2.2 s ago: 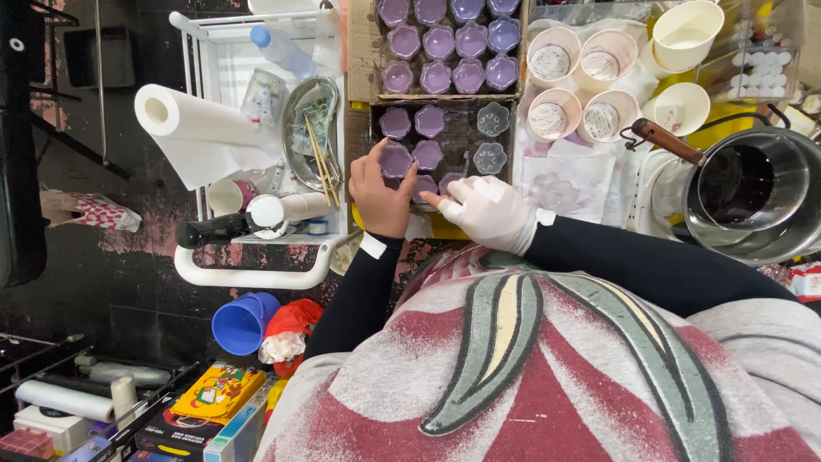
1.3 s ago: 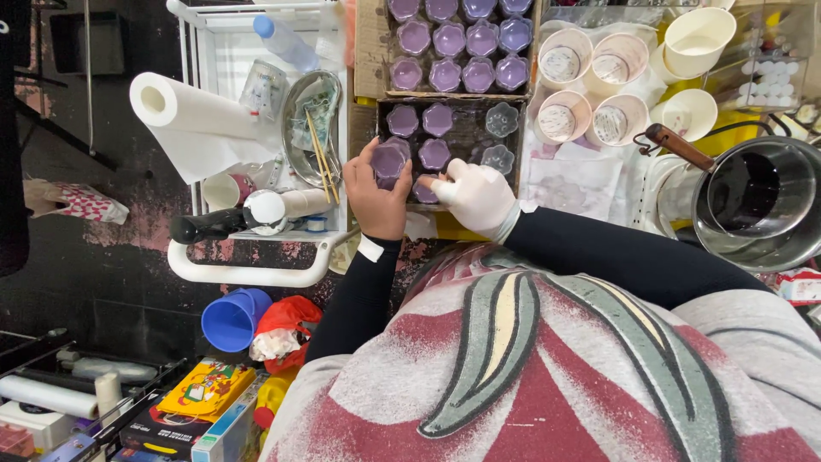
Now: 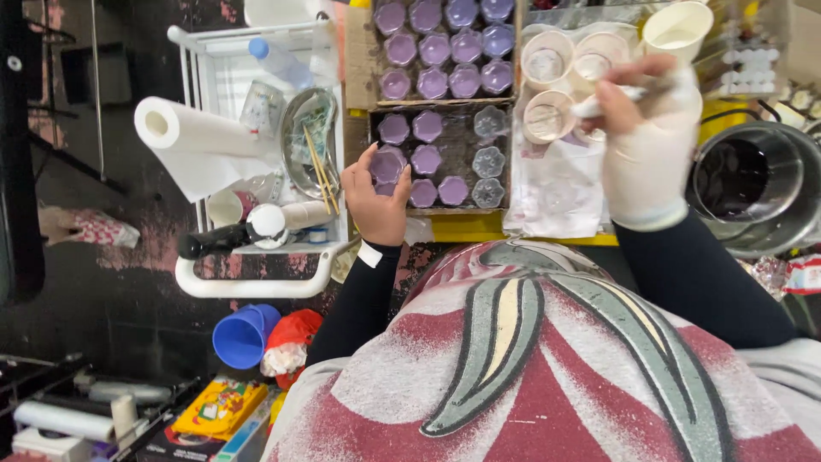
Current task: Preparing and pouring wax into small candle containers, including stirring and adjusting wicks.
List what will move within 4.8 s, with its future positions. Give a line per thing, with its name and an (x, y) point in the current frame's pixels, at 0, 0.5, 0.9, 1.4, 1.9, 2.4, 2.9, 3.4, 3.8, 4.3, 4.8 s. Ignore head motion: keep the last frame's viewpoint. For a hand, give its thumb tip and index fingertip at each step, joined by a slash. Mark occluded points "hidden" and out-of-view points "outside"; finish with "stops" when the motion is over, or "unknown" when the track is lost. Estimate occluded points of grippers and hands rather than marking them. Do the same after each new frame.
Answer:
purple candle in flower-shaped cup: (386, 166) (479, 157) (533, 143) (525, 142) (527, 145) (535, 147) hidden hidden hidden hidden hidden
metal spatula with white handle: (613, 99) (816, 171) (777, 166) (787, 164) (794, 156) (808, 160) (790, 147) (773, 150) (804, 139) (812, 149) outside
left hand: (409, 170)/(374, 146) (497, 172)/(481, 133) (547, 161)/(540, 122) (537, 159)/(531, 118) (533, 166)/(524, 134) (535, 159)/(524, 126) (609, 149)/(613, 116) (629, 144)/(626, 105) (630, 144)/(619, 102) (623, 149)/(607, 108) (635, 157)/(636, 104)
right hand: (604, 87)/(630, 73) outside outside outside outside outside outside outside/(810, 129) outside outside outside

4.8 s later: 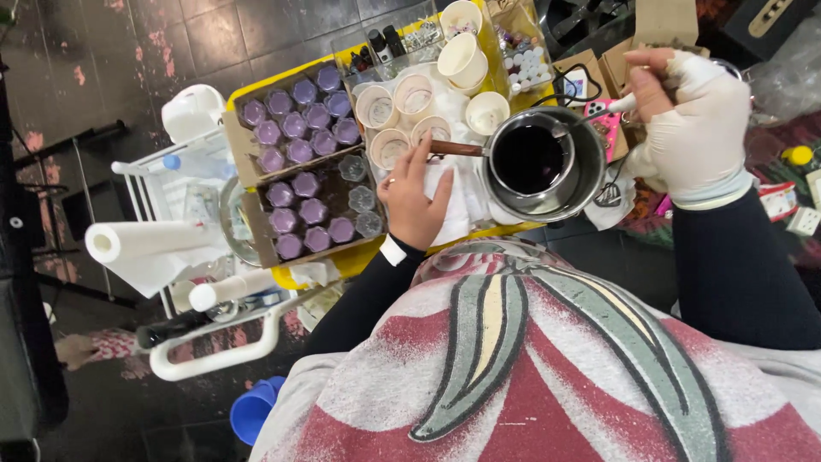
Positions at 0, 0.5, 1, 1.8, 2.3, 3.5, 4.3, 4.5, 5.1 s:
metal spatula with white handle: (605, 112) (665, 127) (652, 191) (625, 190) hidden hidden hidden hidden hidden
left hand: (451, 176)/(427, 136) (412, 191)/(389, 150) (394, 203)/(380, 165) (383, 213)/(377, 185) (282, 223)/(269, 205) (267, 239)/(261, 226) stops
right hand: (637, 77)/(629, 67) (732, 114)/(725, 99) (702, 215)/(705, 204) (710, 220)/(682, 202) (357, 230)/(363, 225) (311, 238)/(311, 237) (307, 251)/(303, 248) (311, 246)/(303, 242) (319, 252)/(309, 247)

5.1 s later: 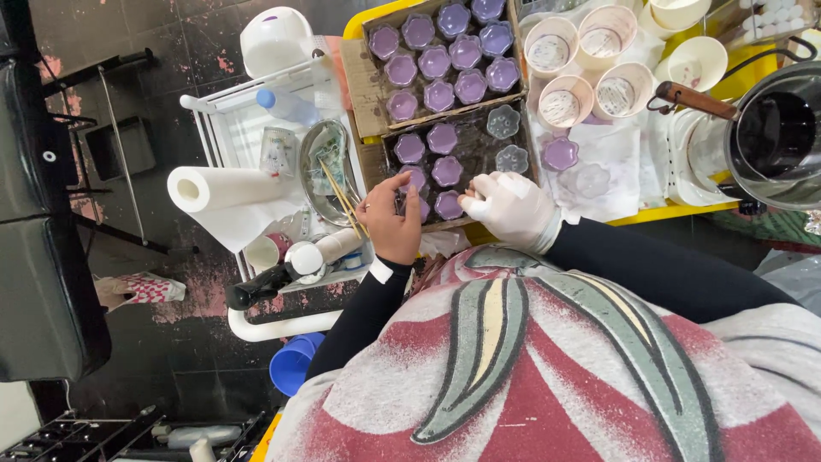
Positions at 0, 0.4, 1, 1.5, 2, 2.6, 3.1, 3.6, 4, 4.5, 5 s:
right hand: (475, 210)/(466, 203) (472, 206)/(466, 202) (486, 204)/(478, 201) (479, 211)/(471, 205) (482, 212)/(473, 207) (478, 199)/(467, 194) (484, 187)/(469, 183) (489, 188)/(476, 186) (496, 184)/(484, 179) (500, 189)/(482, 187) (489, 187)/(474, 183)

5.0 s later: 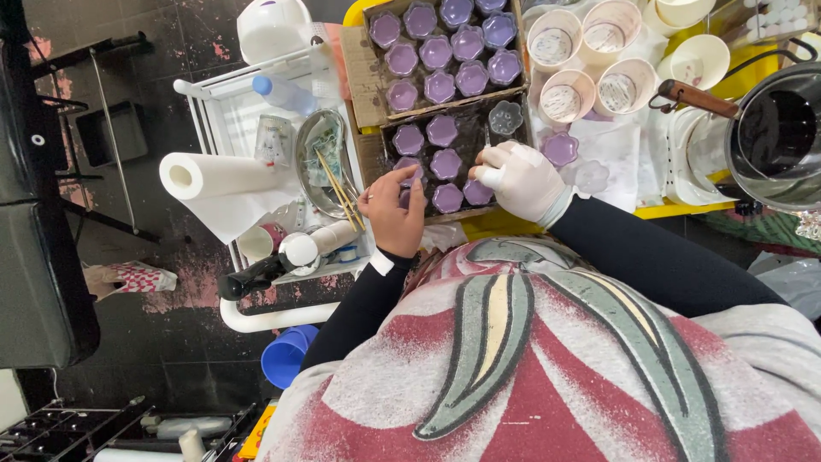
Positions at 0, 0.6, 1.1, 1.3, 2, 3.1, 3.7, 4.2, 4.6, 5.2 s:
metal spatula with white handle: (488, 145) (486, 158) (548, 152) (570, 128) outside outside outside outside outside outside
left hand: (419, 184)/(414, 171) (419, 187)/(414, 172) (426, 179)/(422, 166) (433, 176)/(428, 163) (497, 141)/(496, 127) (557, 137)/(554, 124) (569, 133)/(568, 120) stops
right hand: (489, 180)/(475, 176) (495, 175)/(475, 172) (521, 159)/(517, 155) (556, 126)/(560, 118) outside outside outside outside outside outside

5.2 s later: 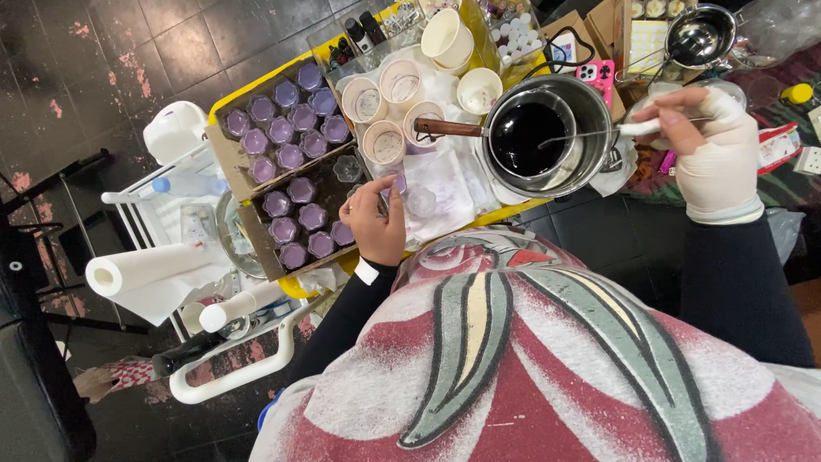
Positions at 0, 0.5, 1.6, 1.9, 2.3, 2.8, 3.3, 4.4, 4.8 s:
metal spatula with white handle: (614, 130) (633, 129) (671, 104) (453, 185) (345, 211) (355, 213) (358, 216) (343, 215) (341, 211)
left hand: (396, 192)/(392, 182) (396, 191)/(393, 182) (377, 192)/(372, 182) (310, 215)/(303, 206) (296, 248)/(288, 238) (289, 251)/(284, 243) stops
right hand: (663, 112)/(657, 110) (693, 116)/(693, 116) (764, 109)/(752, 83) (503, 182)/(476, 174) (349, 225)/(341, 216) (375, 231)/(360, 232) (376, 233)/(362, 236) (360, 229)/(346, 230) (358, 218)/(346, 222)

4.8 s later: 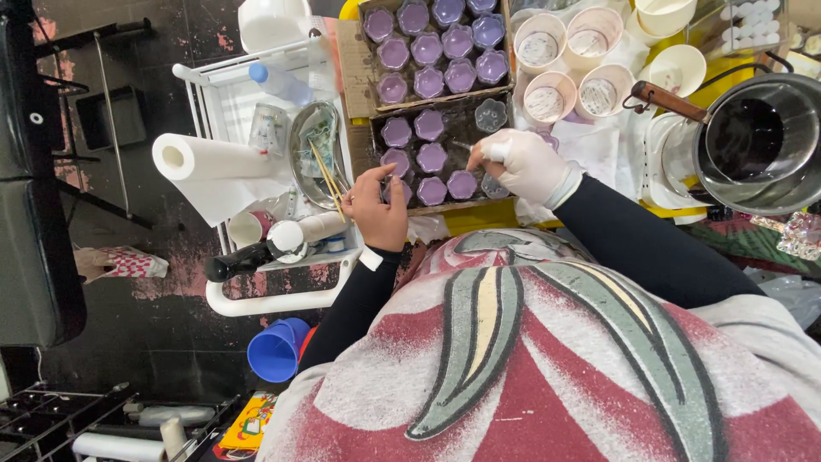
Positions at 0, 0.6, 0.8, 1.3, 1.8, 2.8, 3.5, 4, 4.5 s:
purple candle in flower-shaped cup: (428, 124) (428, 124) (432, 123) (427, 125) (403, 131) (397, 143) stops
metal spatula with white handle: (475, 150) (494, 130) (496, 136) (509, 136) (500, 138) (479, 122) (475, 113) (459, 131) (464, 126)
left hand: (397, 179)/(393, 168) (439, 154)/(412, 133) (450, 134)/(421, 114) (441, 137)/(411, 114) (412, 133)/(372, 126) (410, 147)/(368, 139) stops
right hand: (488, 164)/(477, 164) (490, 142)/(474, 134) (493, 148)/(477, 137) (499, 147)/(486, 138) (494, 148)/(479, 139) (486, 138)/(480, 136) (477, 124)/(467, 117) (476, 148)/(460, 147) (483, 144)/(461, 137)

